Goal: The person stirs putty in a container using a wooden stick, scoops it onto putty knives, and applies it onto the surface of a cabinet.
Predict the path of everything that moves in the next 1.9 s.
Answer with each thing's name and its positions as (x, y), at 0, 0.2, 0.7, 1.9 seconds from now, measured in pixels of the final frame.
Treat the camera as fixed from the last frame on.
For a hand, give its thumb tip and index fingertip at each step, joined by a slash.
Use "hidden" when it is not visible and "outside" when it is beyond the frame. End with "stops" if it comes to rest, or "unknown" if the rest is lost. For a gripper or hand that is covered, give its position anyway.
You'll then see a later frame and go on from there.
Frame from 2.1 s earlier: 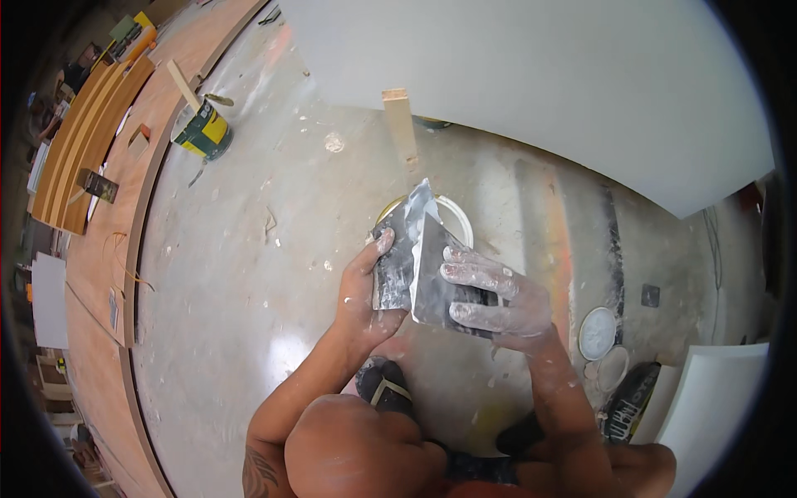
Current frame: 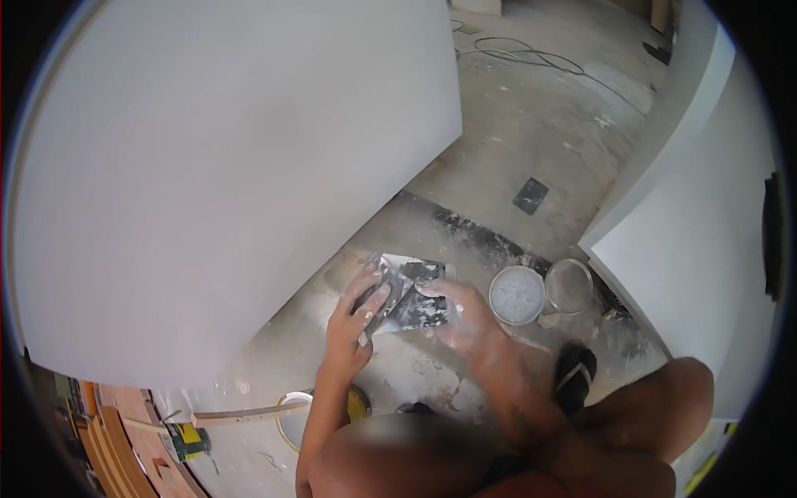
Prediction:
metal putty knife: (386, 293) (374, 325) (380, 367) (391, 374)
metal putty knife: (418, 294) (436, 228) (442, 94) (342, 167)
left hand: (368, 315)/(378, 281) (361, 344)/(374, 318) (377, 390)/(378, 382) (388, 391)/(390, 382)
right hand: (427, 311)/(423, 284) (446, 223)/(438, 220) (450, 105)/(455, 83) (348, 189)/(344, 146)

